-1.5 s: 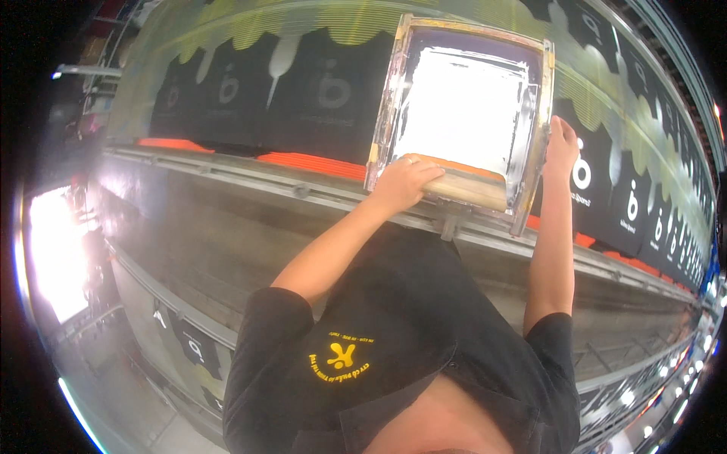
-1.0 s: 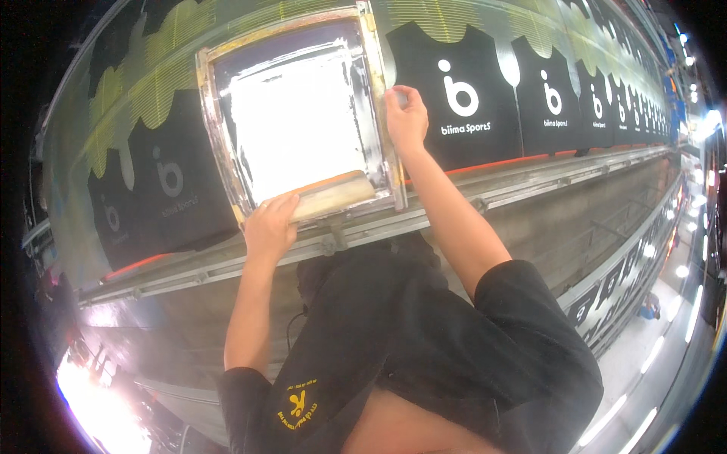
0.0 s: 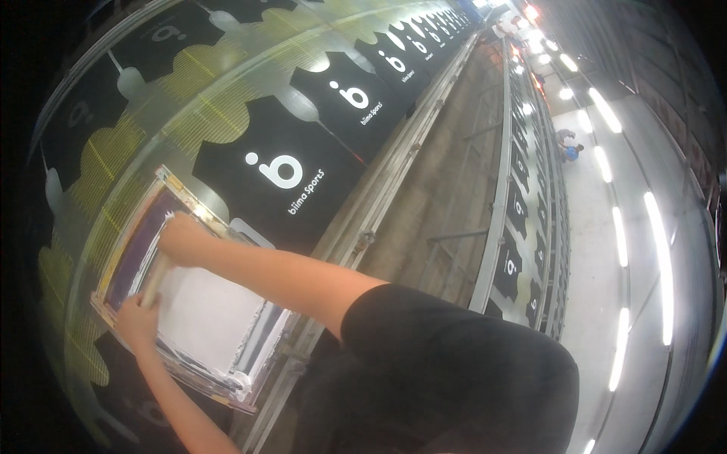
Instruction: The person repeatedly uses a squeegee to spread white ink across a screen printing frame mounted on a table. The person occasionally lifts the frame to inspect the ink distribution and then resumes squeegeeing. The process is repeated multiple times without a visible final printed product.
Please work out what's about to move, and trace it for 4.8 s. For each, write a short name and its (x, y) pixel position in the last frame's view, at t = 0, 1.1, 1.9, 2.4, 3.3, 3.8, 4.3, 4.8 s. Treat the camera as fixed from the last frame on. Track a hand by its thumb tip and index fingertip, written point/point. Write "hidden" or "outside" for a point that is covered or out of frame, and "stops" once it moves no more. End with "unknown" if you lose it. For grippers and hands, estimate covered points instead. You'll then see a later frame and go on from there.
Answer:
screen printing frame: (202, 295) (202, 295) (202, 295) (202, 295) (202, 295) (202, 295) (188, 297) (162, 344)
wooden squeegee: (157, 272) (146, 265) (263, 347) (132, 249) (219, 331) (140, 252) (188, 295) (221, 377)
left hand: (156, 298)/(145, 301) (151, 286)/(137, 295) (265, 367)/(246, 362) (135, 273)/(123, 280) (235, 345)/(214, 357) (144, 270)/(126, 275) (187, 325)/(176, 303) (225, 401)/(207, 382)
right hand: (175, 268)/(175, 253) (161, 254)/(163, 235) (287, 317)/(266, 317) (150, 238)/(154, 218) (238, 337)/(237, 301) (225, 193)/(236, 193) (208, 205)/(215, 204) (178, 247)/(181, 242)

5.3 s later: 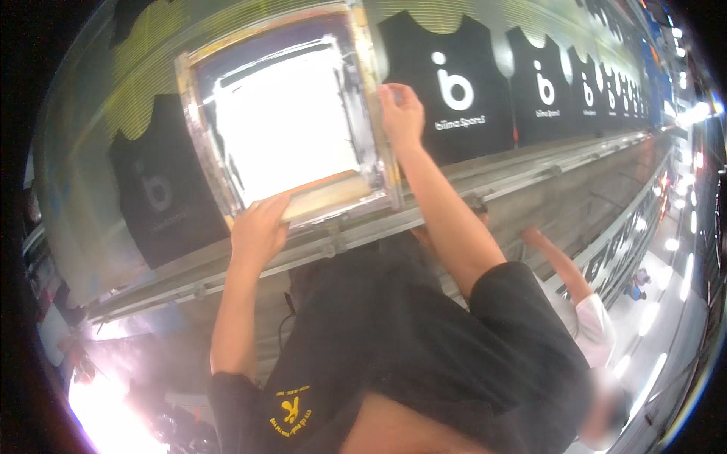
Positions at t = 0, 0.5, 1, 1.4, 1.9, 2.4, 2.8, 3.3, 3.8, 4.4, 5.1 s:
screen printing frame: (290, 119) (292, 135) stops
wooden squeegee: (312, 199) (291, 58) (285, 79) (313, 210) (274, 61) (319, 200) (337, 193) (322, 175) (298, 62) (333, 187) (305, 68)
left hand: (280, 220)/(290, 195) (267, 73)/(262, 68) (271, 99)/(247, 94) (296, 224)/(284, 204) (262, 81)/(238, 82) (300, 224)/(292, 204) (319, 218)/(306, 200) (300, 198)/(292, 195) (288, 80)/(266, 79) (318, 205)/(297, 199) (283, 94)/(259, 86)
right hand: (381, 89)/(386, 91) (390, 91)/(398, 92) (310, 81)/(320, 67) (344, 204)/(345, 195) (294, 65)/(314, 50) (365, 197)/(358, 185) (378, 193)/(370, 177) (360, 175)/(364, 161) (321, 67)/(346, 53) (357, 194)/(375, 178) (418, 88)/(422, 93)

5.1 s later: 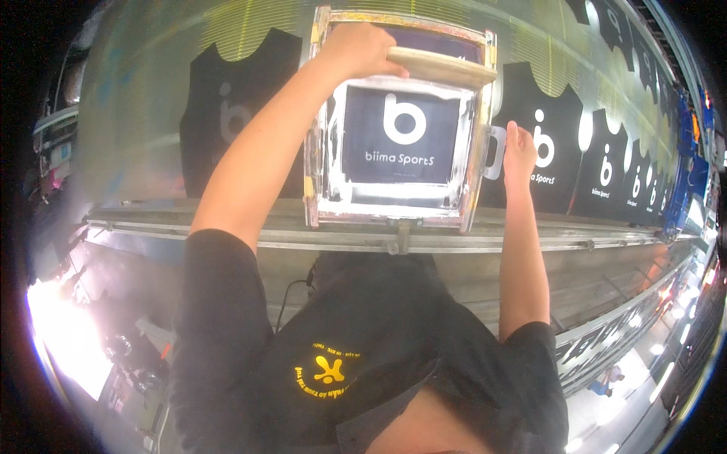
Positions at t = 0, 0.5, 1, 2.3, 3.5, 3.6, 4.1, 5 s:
screen printing frame: (401, 123) (402, 128) (360, 126) (305, 130) (278, 150) stops
wooden squeegee: (429, 66) (411, 122) (368, 199) (288, 118) (282, 227) (280, 223) (284, 69) (282, 242)
left hand: (402, 80)/(378, 63) (380, 130)/(395, 110) (356, 215)/(367, 201) (247, 132)/(256, 116) (254, 230)/(255, 214) (256, 225)/(250, 213) (261, 89)/(247, 81) (252, 248)/(249, 231)
right hand: (511, 123)/(511, 129) (508, 119)/(504, 121) (503, 116)/(501, 110) (405, 117)/(428, 113) (308, 239)/(315, 232) (302, 233)/(314, 224) (295, 81)/(332, 68) (319, 255)/(321, 246)

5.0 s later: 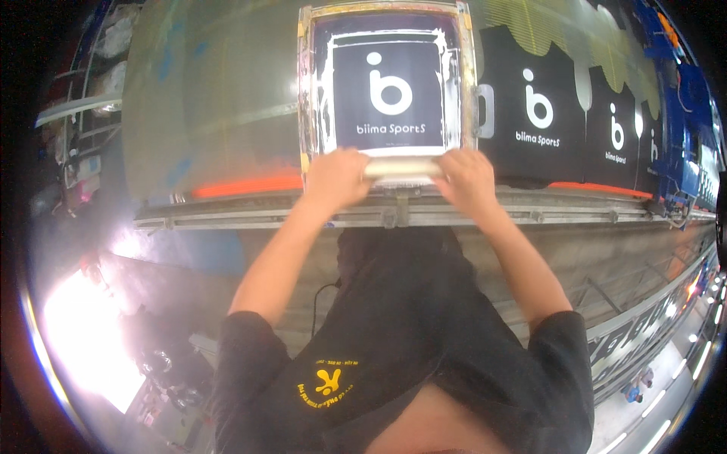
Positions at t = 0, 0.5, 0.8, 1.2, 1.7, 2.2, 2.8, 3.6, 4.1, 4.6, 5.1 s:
screen printing frame: (389, 96) (389, 96) (389, 96) (389, 96) (389, 96) (387, 97) (391, 96) (186, 165) (106, 263) (120, 303) (84, 249)
wooden squeegee: (400, 169) (392, 47) (393, 159) (381, 145) (396, 67) (395, 30) (385, 183) (192, 149) (150, 319) (141, 355) (96, 300)
left hand: (367, 180)/(363, 165) (374, 60)/(357, 56) (366, 166)/(363, 150) (376, 164)/(350, 150) (383, 83)/(362, 67) (374, 43)/(373, 34) (367, 203)/(375, 179) (168, 171)/(212, 148) (148, 335)/(152, 313) (141, 368)/(137, 350) (95, 312)/(94, 298)
right hand: (435, 178)/(440, 165) (409, 57)/(432, 50) (422, 161)/(427, 150) (388, 164)/(416, 148) (490, 85)/(496, 93) (487, 76)/(487, 87) (484, 58)/(485, 65) (565, 353)/(566, 278) (122, 312)/(137, 255) (88, 265)/(102, 260) (74, 249)/(84, 243)

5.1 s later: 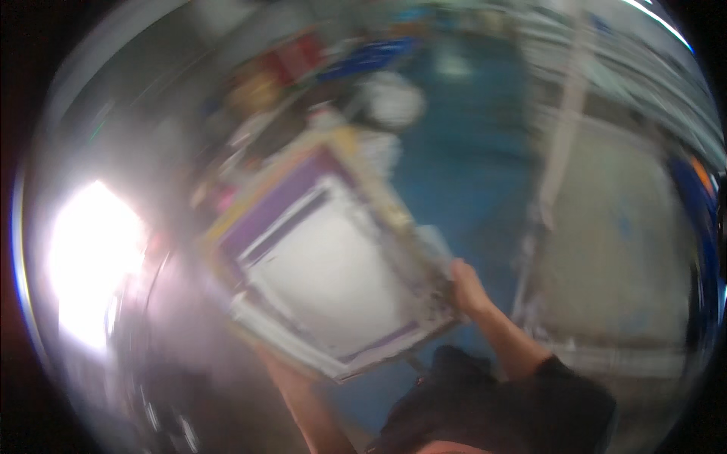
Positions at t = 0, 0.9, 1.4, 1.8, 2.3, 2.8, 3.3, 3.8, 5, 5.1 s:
screen printing frame: (327, 259) (502, 314) (619, 449) hidden hidden hidden hidden hidden (565, 300) (566, 318)
wooden squeegee: (278, 338) (498, 229) (669, 395) hidden hidden hidden hidden hidden (571, 331) (574, 362)
left hand: (257, 350)/(267, 329) (517, 196)/(522, 194) unknown
right hand: (452, 256)/(429, 266) (431, 409)/(449, 392) outside unknown

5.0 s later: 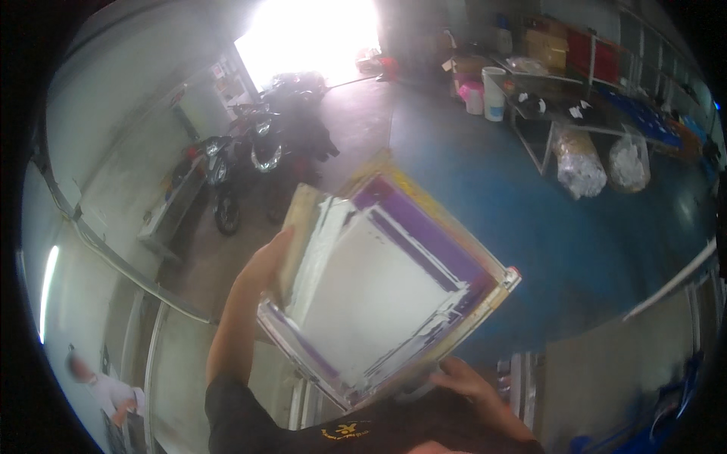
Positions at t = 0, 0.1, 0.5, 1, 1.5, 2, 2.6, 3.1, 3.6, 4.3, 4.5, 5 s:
screen printing frame: (384, 286) (355, 294) (285, 355) (399, 329) (509, 281) (611, 332) (638, 358) (637, 352) (541, 450) outside hidden hidden
wooden squeegee: (309, 250) (276, 273) (221, 312) (362, 250) (500, 208) (618, 249) (663, 319) (651, 313) (603, 426) hidden hidden hidden
left hand: (286, 228)/(294, 238) (247, 257)/(259, 264) (195, 295)/(217, 300) (344, 222)/(356, 238) (502, 178)/(489, 197) (627, 226)/(616, 238) (671, 308)/(663, 309) (665, 308)/(657, 308) (621, 428)/(614, 430) unknown
right hand: (427, 376)/(424, 360) (408, 389)/(405, 374) (349, 444)/(358, 434) (483, 449)/(463, 447) (558, 401)/(549, 406) outside (564, 424)/(558, 427) (559, 437)/(552, 440) outside outside unknown

